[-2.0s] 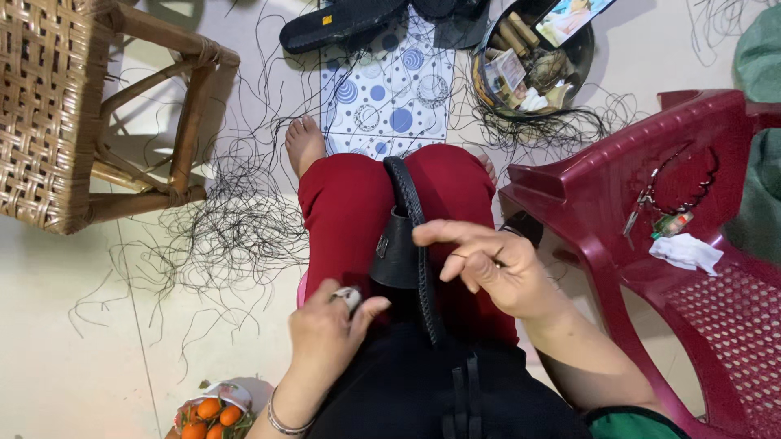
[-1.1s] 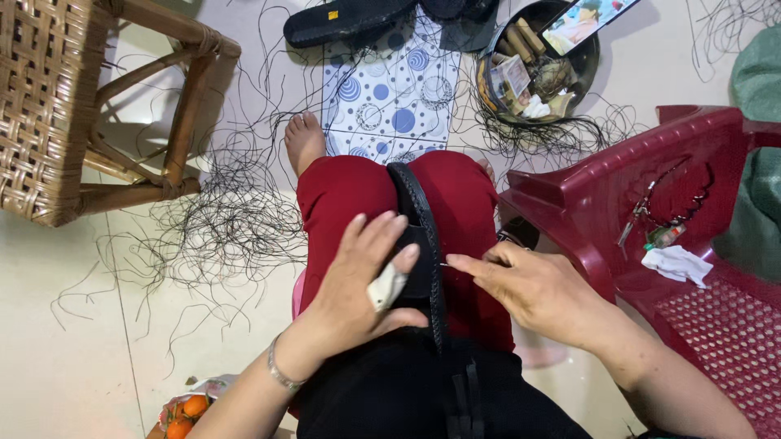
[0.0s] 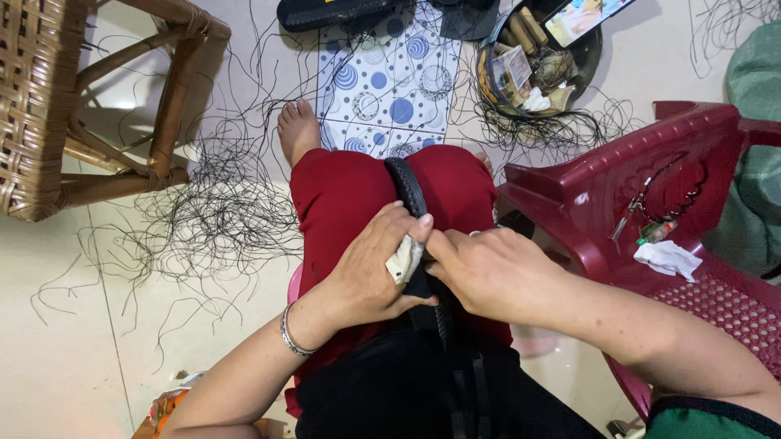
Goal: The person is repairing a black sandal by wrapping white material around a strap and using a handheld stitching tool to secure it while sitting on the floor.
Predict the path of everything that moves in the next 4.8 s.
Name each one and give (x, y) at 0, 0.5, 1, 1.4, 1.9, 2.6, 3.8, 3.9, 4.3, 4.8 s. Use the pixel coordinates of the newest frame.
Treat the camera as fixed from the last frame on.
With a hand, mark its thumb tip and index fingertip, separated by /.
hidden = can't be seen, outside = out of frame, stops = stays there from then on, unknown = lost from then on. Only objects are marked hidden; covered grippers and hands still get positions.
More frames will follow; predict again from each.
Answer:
black slide sandal with metal emblem: (422, 256) (418, 269) (417, 272) (414, 266) (415, 259) stops
wooden-handled stitching awl: (458, 256) (473, 266) (468, 262) (465, 261) (591, 284) (560, 294) (538, 272) (504, 264) (773, 183) (513, 284)
black stitching thread: hidden hidden hidden hidden (483, 271) (473, 285) (475, 255) (464, 257) (479, 251) (460, 269)
left hand: (442, 304)/(433, 219) (362, 345)/(363, 336) (415, 294)/(410, 303) (418, 281)/(417, 281) (417, 281)/(410, 287) (408, 297)/(398, 303) (413, 296)/(405, 302) (413, 297)/(404, 304) (352, 355)/(349, 355) (350, 352)/(330, 363)
right hand: (433, 270)/(436, 254) (447, 274)/(423, 223) (444, 275)/(417, 229) (443, 274)/(430, 229) (574, 300)/(548, 226) (536, 321)/(530, 327) (511, 282)/(491, 257) (491, 270)/(475, 241) (739, 154)/(752, 156) (476, 283)/(468, 291)

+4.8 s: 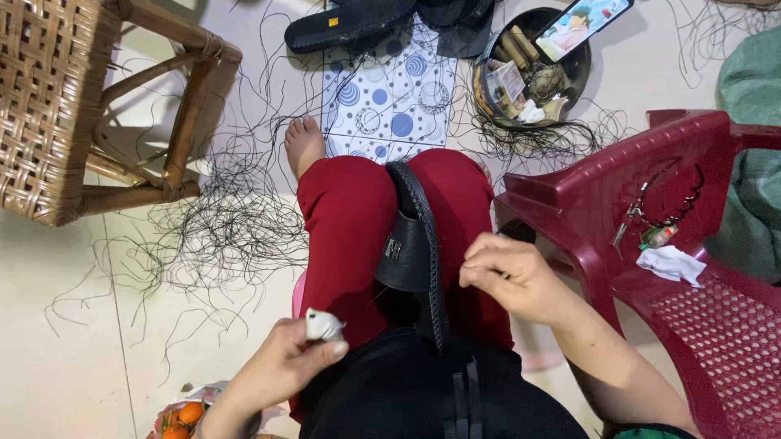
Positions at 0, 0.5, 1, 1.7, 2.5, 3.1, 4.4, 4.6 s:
wooden-handled stitching awl: (504, 274) (524, 217) (485, 247) (455, 246) (488, 257) (518, 266) (774, 184) (668, 185)
black stitching thread: (453, 262) (460, 243) hidden hidden hidden (460, 258) (481, 243) (476, 241)
left hand: (348, 345)/(328, 356) (322, 363)/(311, 359) (428, 307)/(403, 226) (409, 284)/(388, 251) (420, 283)/(412, 280) (420, 291)/(408, 295) (261, 310)/(262, 308) (328, 302)/(330, 277)
right hand: (468, 273)/(461, 283) (520, 175)/(516, 196) (480, 265)/(444, 245) (435, 251)/(445, 240) (453, 259)/(452, 260) (489, 284)/(483, 285) (742, 145)/(742, 145) (638, 170)/(668, 139)

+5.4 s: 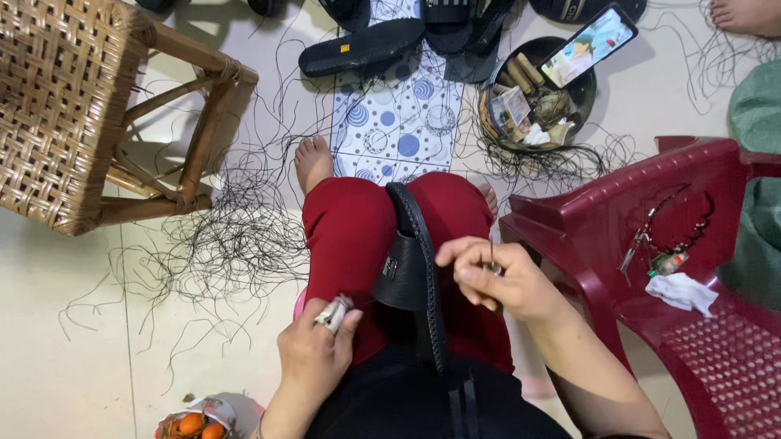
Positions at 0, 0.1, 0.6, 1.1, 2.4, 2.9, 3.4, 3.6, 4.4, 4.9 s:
wooden-handled stitching awl: (492, 263) (488, 260) (505, 253) (487, 275) (445, 269) (448, 271) (451, 267) (459, 267) (452, 263) (463, 276)
black stitching thread: (364, 301) (439, 265) (390, 333) hidden hidden hidden hidden (381, 323) hidden hidden
left hand: (358, 315)/(348, 300) (374, 327)/(355, 334) (365, 371)/(363, 379) (415, 332)/(389, 244) (422, 317)/(399, 253) (330, 356)/(341, 345) (333, 317)/(316, 285) (371, 343)/(371, 338) (417, 299)/(405, 305) (414, 307)/(407, 310)
right hand: (462, 273)/(459, 283) (458, 262)/(453, 276) (475, 243)/(481, 243) (478, 293)/(450, 262) (435, 279)/(432, 256) (435, 282)/(417, 238) (438, 281)/(419, 237) (443, 285)/(425, 240) (440, 278)/(428, 251) (446, 285)/(434, 248)

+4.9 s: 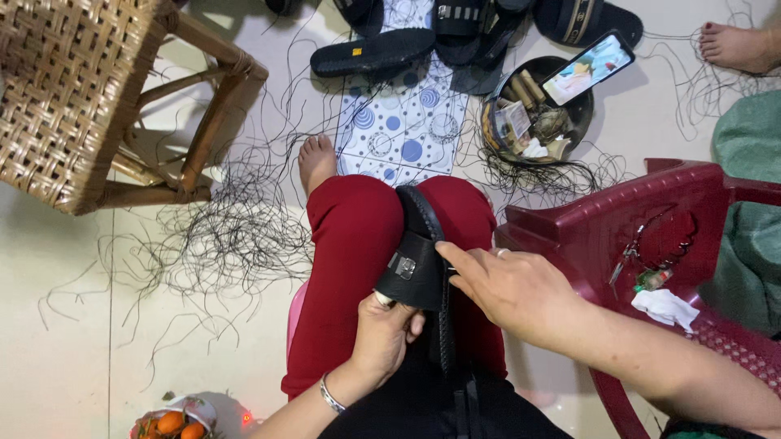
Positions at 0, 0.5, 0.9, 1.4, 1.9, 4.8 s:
black slide sandal with metal emblem: (417, 276) (418, 274) (421, 272) (437, 287) (443, 286) (454, 248)
wooden-handled stitching awl: (470, 272) (468, 272) (467, 264) (492, 265) (515, 245) (515, 245)
left hand: (418, 301)/(411, 304) (424, 297)/(407, 311) (367, 323)/(370, 321) (425, 277)/(424, 233) (456, 273)/(440, 288) (436, 236)/(445, 244)
right hand: (454, 279)/(444, 242) (450, 281)/(443, 244) (454, 276)/(443, 239) (480, 284)/(473, 251) (448, 337)/(441, 323) unknown

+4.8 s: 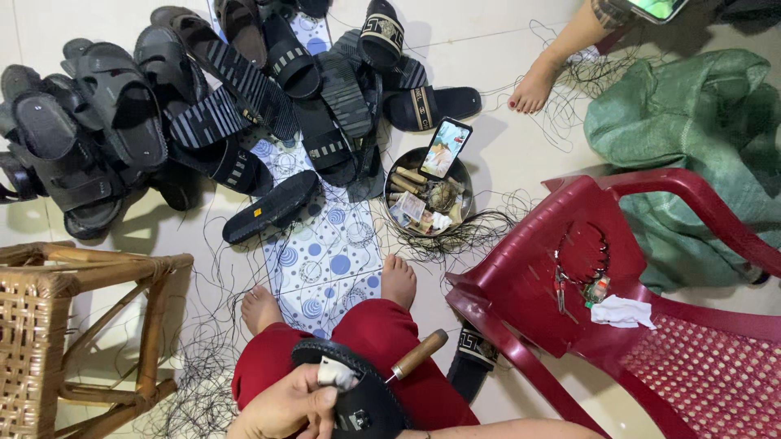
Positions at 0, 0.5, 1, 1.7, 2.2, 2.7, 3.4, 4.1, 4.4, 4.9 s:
black slide sandal with metal emblem: (354, 396) (361, 385) (363, 378) (359, 385) (358, 406) (365, 418) (366, 427) (362, 412) (357, 421) (357, 419)
wooden-handled stitching awl: (417, 355) (417, 355) (417, 355) (417, 355) (412, 381) (415, 404) (415, 406) (448, 399) outside (556, 297)
black stitching thread: hidden hidden hidden hidden hidden hidden hidden (382, 415) outside (279, 421)
left hand: (333, 393)/(355, 387) (247, 378)/(258, 367) (162, 405)/(170, 387) (231, 388)/(220, 369) (309, 424)/(308, 418) (330, 395)/(327, 392) (341, 414)/(327, 420) (328, 397)/(321, 407) (314, 403)/(324, 384) (207, 388)/(215, 375)

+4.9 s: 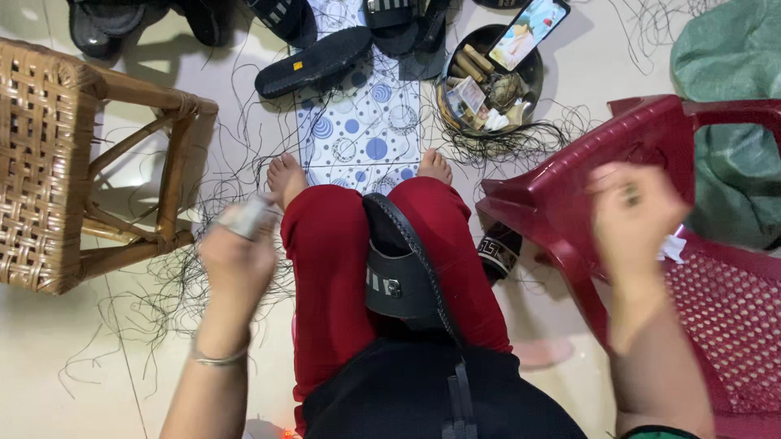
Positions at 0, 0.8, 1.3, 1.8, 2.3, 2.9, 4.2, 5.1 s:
black slide sandal with metal emblem: (406, 278) (406, 278) (415, 274) (413, 261) (420, 273) (421, 273) (411, 275) (414, 268)
wooden-handled stitching awl: (631, 195) (479, 250) (481, 272) (471, 274) (462, 275) (471, 279) (520, 265) (545, 222)
black stitching thread: (348, 250) (339, 228) (336, 225) (333, 223) hidden hidden (451, 252) hidden
left hand: (267, 209)/(274, 199) (222, 161)/(243, 178) (429, 320)/(417, 245) (425, 273)/(432, 246) (364, 283)/(373, 277) (362, 270)/(370, 258) (386, 249)/(394, 223) (376, 257)/(380, 223)
right hand: (624, 184)/(602, 179) (461, 228)/(456, 265) (474, 286)/(443, 265) (454, 270)/(440, 258) (445, 283)/(443, 256) (449, 283)/(448, 255) (482, 262)/(474, 236) (513, 213)/(518, 188)

